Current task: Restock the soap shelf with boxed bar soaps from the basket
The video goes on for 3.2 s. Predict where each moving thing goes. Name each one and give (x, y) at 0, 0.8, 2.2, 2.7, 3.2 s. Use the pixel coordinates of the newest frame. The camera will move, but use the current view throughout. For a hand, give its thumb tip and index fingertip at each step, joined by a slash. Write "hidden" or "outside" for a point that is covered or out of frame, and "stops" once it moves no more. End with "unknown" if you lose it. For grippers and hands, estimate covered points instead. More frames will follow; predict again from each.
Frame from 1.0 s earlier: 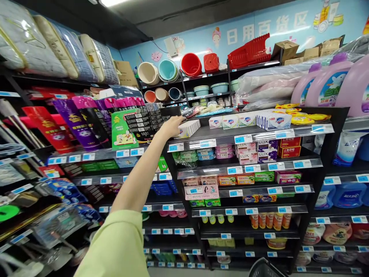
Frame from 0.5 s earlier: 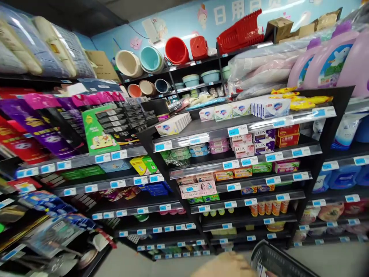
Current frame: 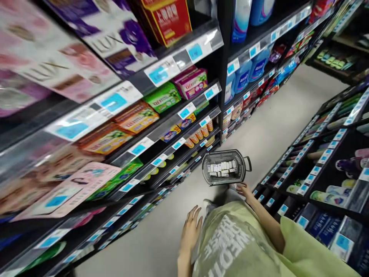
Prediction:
white and yellow soap box: hidden hidden (217, 168) (218, 174) (218, 177)
left hand: (199, 216)/(202, 208) (231, 189)/(233, 186) (215, 167)/(213, 168) (215, 171)/(214, 172) (215, 175)/(214, 175)
right hand: (237, 184)/(239, 182) (237, 174)/(235, 171) (220, 168)/(222, 167) (228, 167)/(232, 166) (231, 164)/(232, 165)

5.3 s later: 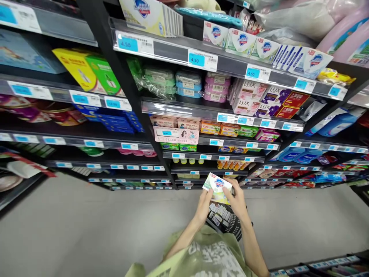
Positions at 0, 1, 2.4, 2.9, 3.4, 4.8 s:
white and yellow soap box: hidden (221, 208) (215, 209) (214, 211) (214, 209) (213, 207)
white and green soap box: (217, 185) (243, 189) (257, 203) (254, 202) (241, 192) (241, 181)
right hand: (223, 189)/(224, 180) (256, 188)/(251, 187) (244, 194)/(244, 195) (241, 195)/(239, 193) (247, 197)/(248, 190) (238, 189)/(234, 184)

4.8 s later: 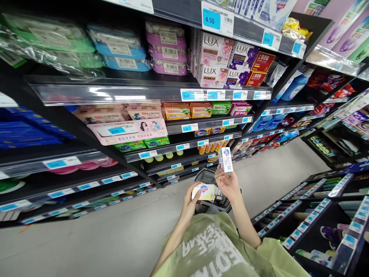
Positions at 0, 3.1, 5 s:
white and yellow soap box: (204, 192) (187, 182) hidden
white and green soap box: (226, 159) outside hidden
left hand: (201, 189)/(200, 184) (180, 176)/(178, 170) unknown
right hand: (224, 168)/(219, 164) outside unknown

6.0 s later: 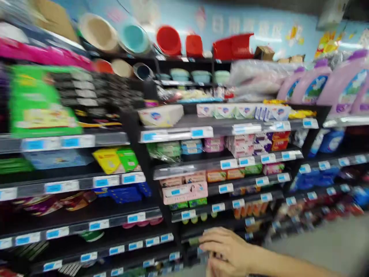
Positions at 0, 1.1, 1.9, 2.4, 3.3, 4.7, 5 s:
white and yellow soap box: hidden hidden outside outside (261, 261) (301, 269) outside
white and yellow soap box: hidden hidden outside outside (271, 269) (305, 253) (313, 255)
right hand: (212, 268)/(201, 250) outside outside outside (272, 274)/(271, 271) outside/(306, 251) outside/(320, 256)

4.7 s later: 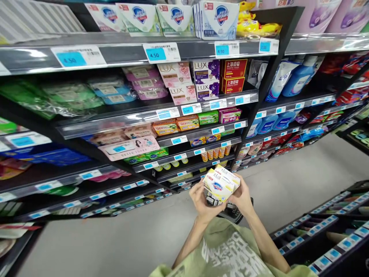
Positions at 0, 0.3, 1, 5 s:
white and yellow soap box: (218, 187) (226, 191) (188, 173) outside
white and yellow soap box: (228, 177) (233, 177) (184, 159) hidden
left hand: (224, 196)/(202, 185) (232, 200)/(208, 183) (170, 204)/(171, 158) unknown
right hand: (227, 196)/(230, 175) (230, 201)/(236, 177) (186, 169)/(188, 152) outside

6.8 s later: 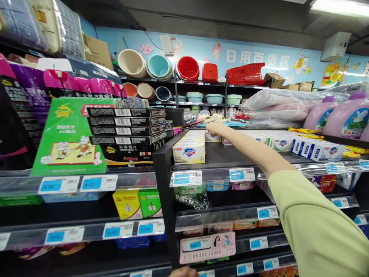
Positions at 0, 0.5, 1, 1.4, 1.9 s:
right hand: (214, 137)/(211, 133) (215, 130)/(212, 124) outside unknown

